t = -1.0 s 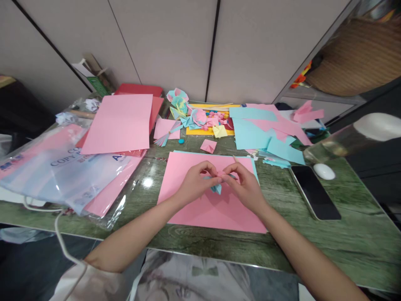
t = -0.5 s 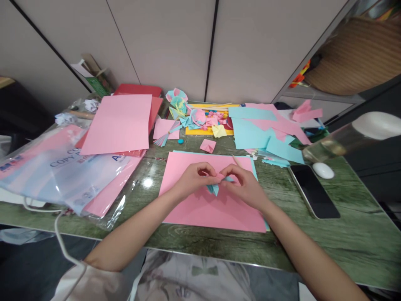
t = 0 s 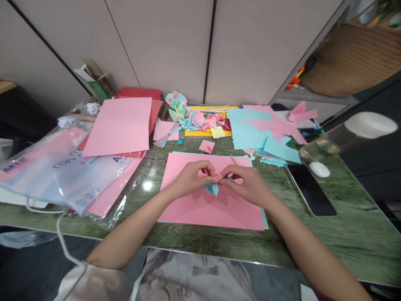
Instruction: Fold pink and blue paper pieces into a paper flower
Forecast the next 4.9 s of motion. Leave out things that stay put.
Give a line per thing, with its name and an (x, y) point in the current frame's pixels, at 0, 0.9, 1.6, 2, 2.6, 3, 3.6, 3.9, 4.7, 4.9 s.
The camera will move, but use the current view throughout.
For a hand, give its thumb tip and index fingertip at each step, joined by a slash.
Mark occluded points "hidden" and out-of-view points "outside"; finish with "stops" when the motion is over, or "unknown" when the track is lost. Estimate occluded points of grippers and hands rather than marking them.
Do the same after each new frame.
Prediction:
left hand: (218, 179)/(214, 179) (218, 177)/(213, 171) (215, 172)/(215, 166) (218, 173)/(214, 170) (219, 171)/(215, 171) (217, 172)/(213, 171) (213, 173)/(216, 171) (211, 173)/(217, 171) (212, 180)/(211, 180) (211, 181)/(211, 179)
right hand: (223, 180)/(220, 180) (217, 177)/(220, 178) (217, 173)/(220, 173) (217, 175)/(219, 173) (216, 174)/(220, 174) (218, 173)/(221, 174) (217, 173)/(219, 174) (216, 173)/(218, 174) (214, 178)/(214, 178) (220, 178)/(214, 176)

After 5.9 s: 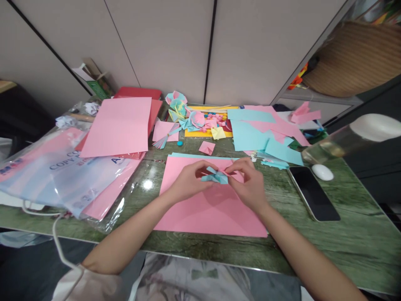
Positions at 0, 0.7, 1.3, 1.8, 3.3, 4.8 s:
pink and blue folded paper flower: (216, 176) (215, 176) (217, 182) (216, 196) (213, 176) (214, 174)
left hand: (218, 185)/(219, 171) (215, 179)/(220, 170) (212, 189)/(213, 178) (210, 197)/(210, 192) (215, 180)/(215, 168) (212, 178)/(215, 167)
right hand: (227, 175)/(225, 173) (231, 171)/(228, 169) (227, 186)/(228, 180) (228, 199)/(227, 195) (228, 176)/(223, 175) (229, 174)/(219, 168)

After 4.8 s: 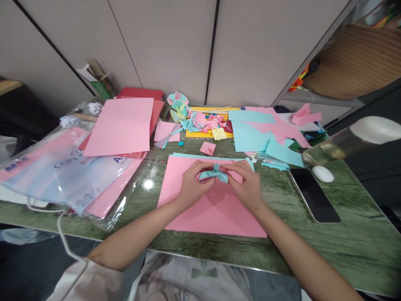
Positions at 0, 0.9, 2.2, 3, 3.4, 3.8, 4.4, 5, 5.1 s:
pink and blue folded paper flower: (215, 174) (215, 176) (216, 175) (214, 168) (218, 182) (218, 176) (216, 175) stops
left hand: (212, 178)/(216, 167) (212, 179)/(217, 170) (215, 180)/(217, 170) (216, 173)/(212, 162) (215, 185)/(216, 170) (218, 179)/(214, 169) (216, 175)/(211, 173) (216, 178)/(216, 175) (214, 177)/(215, 173)
right hand: (229, 174)/(220, 168) (230, 175)/(223, 172) (226, 176)/(222, 175) (235, 168)/(228, 162) (224, 179)/(216, 175) (226, 173)/(222, 172) (224, 176)/(221, 176) (227, 173)/(225, 172) (227, 173)/(226, 174)

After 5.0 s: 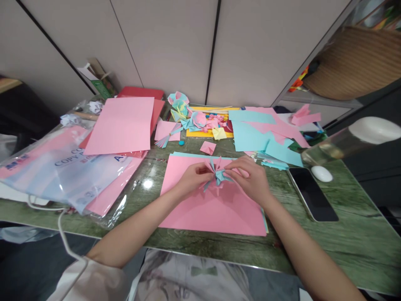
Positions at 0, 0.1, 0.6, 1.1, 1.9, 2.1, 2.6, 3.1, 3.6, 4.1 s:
left hand: (216, 177)/(216, 173) (215, 175)/(215, 172) (215, 173)/(215, 166) (214, 170)/(213, 165) (219, 177)/(217, 173) (218, 175)/(215, 171) (218, 177)/(216, 170) (217, 178)/(215, 174) (214, 184)/(220, 173) (213, 181)/(220, 169)
right hand: (227, 172)/(226, 170) (227, 172)/(226, 172) (226, 175)/(224, 174) (223, 179)/(221, 179) (225, 170)/(225, 165) (224, 170)/(224, 164) (225, 170)/(223, 166) (225, 168)/(226, 170) (222, 171)/(223, 173) (223, 172)/(225, 174)

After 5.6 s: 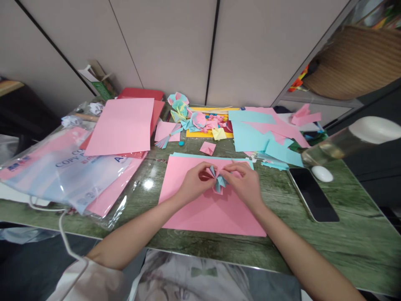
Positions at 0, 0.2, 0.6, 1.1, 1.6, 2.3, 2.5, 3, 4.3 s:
pink and blue folded paper flower: (218, 179) (217, 179) (219, 180) (219, 182) (220, 181) (219, 179) (219, 179) (219, 180) (221, 190)
left hand: (215, 181)/(217, 171) (215, 181)/(217, 170) (216, 180)/(217, 170) (217, 183)/(220, 173) (217, 184)/(219, 172) (217, 177)/(217, 173) (217, 179)/(217, 175) (217, 182)/(217, 179) (220, 188)/(215, 181)
right hand: (222, 171)/(223, 172) (221, 172)/(222, 171) (221, 172)/(226, 174) (220, 174)/(225, 176) (221, 173)/(224, 174) (220, 178)/(221, 177) (221, 180)/(222, 179) (221, 183)/(221, 179) (219, 184)/(224, 183)

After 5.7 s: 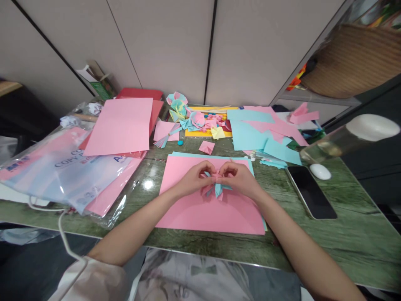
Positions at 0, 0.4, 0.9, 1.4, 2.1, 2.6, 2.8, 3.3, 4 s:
pink and blue folded paper flower: (217, 185) (217, 189) (216, 187) (215, 186) (216, 185) (215, 185) (215, 183) (215, 179) (214, 176)
left hand: (218, 179)/(215, 175) (217, 186)/(214, 184) (217, 183)/(213, 181) (216, 183)/(212, 180) (219, 180)/(216, 177) (218, 180)/(215, 179) (219, 179)/(215, 174) (216, 182)/(214, 174) (214, 176)/(211, 168)

